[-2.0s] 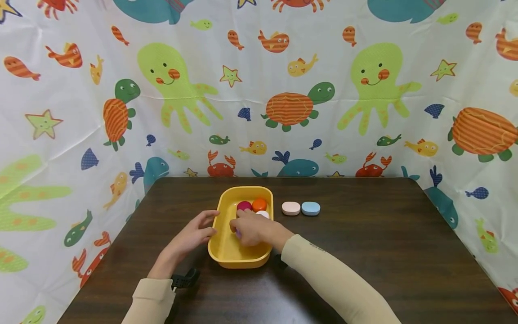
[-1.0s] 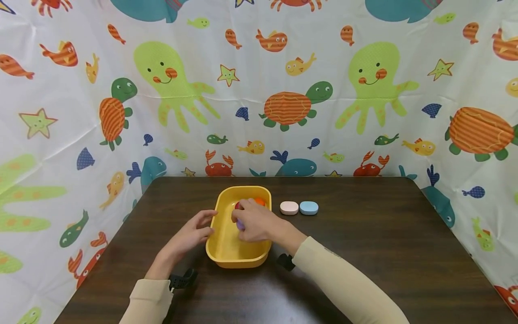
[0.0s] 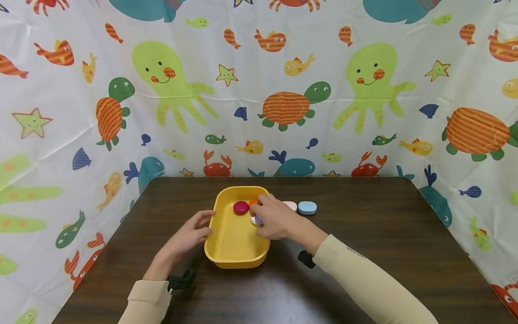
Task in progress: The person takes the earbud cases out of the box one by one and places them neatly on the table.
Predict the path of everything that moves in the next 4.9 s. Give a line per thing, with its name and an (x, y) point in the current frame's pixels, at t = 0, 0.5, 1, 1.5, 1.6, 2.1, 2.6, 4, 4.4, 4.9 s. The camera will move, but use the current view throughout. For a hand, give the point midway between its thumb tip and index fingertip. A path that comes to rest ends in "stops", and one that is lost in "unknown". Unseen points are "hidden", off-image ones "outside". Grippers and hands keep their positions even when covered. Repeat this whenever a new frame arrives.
purple round earbud case: (259, 221) (275, 214) (290, 208) (306, 204) (308, 204) (319, 201) (321, 205) hidden hidden (328, 207)
right hand: (240, 221) (256, 213) (270, 209) (286, 205) (288, 204) (299, 202) (301, 206) (298, 197) (290, 198) (273, 201)

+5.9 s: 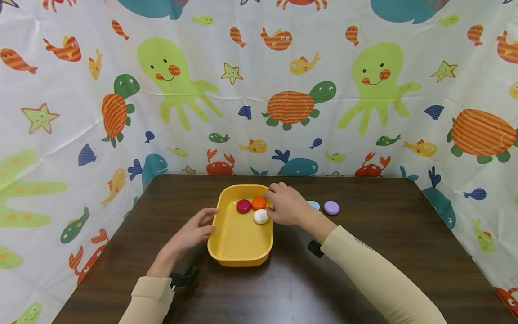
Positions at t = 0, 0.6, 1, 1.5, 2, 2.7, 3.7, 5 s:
white round earbud case: (261, 216) (261, 216) hidden hidden hidden (246, 223) (244, 226) (250, 222)
right hand: (250, 204) (239, 210) (235, 212) (231, 217) (229, 220) (228, 222) (226, 227) (232, 223)

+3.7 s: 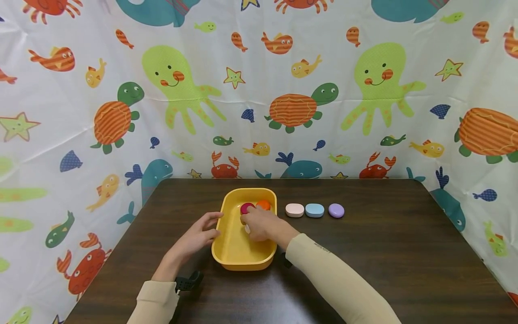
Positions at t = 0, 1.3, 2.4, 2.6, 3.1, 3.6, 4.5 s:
white round earbud case: (248, 229) (254, 225) (274, 211) (278, 210) (287, 213) (289, 218) (292, 227)
right hand: (230, 230) (236, 226) (255, 212) (259, 211) (268, 214) (270, 219) (273, 226)

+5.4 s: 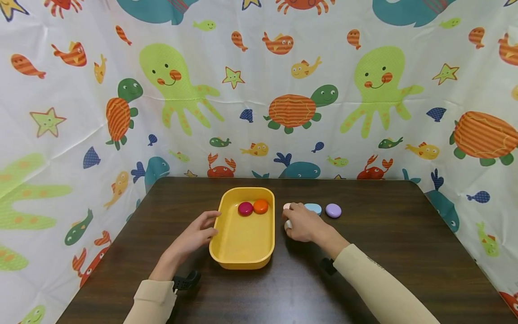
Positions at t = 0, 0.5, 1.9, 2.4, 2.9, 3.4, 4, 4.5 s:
right hand: (269, 223) (266, 214) (241, 205) (235, 203) (232, 208) (229, 211) (230, 214) (231, 219)

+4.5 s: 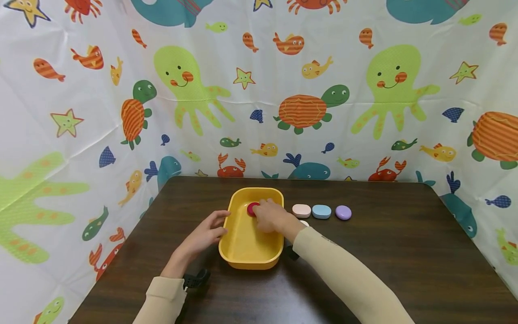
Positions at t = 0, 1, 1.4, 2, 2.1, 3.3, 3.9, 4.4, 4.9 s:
orange round earbud case: hidden (256, 223) (253, 225) (252, 225) (252, 226) (258, 222) (266, 219) (279, 217) (290, 215)
right hand: (241, 219) (240, 224) (236, 226) (234, 227) (234, 226) (238, 224) (248, 220) (259, 217) (271, 214)

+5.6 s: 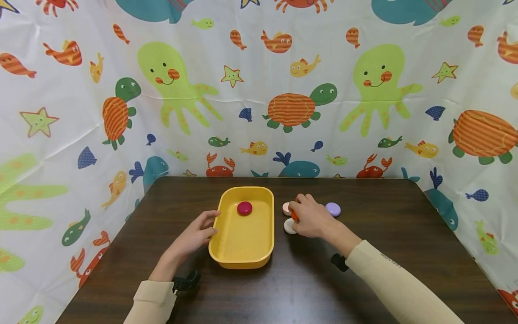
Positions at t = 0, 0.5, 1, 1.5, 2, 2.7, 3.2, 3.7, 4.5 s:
orange round earbud case: (295, 216) (304, 219) (309, 224) (310, 227) (310, 227) hidden hidden hidden hidden
right hand: (275, 216) (285, 219) (290, 225) (292, 227) (291, 227) (286, 218) (276, 214) (263, 212) (246, 208)

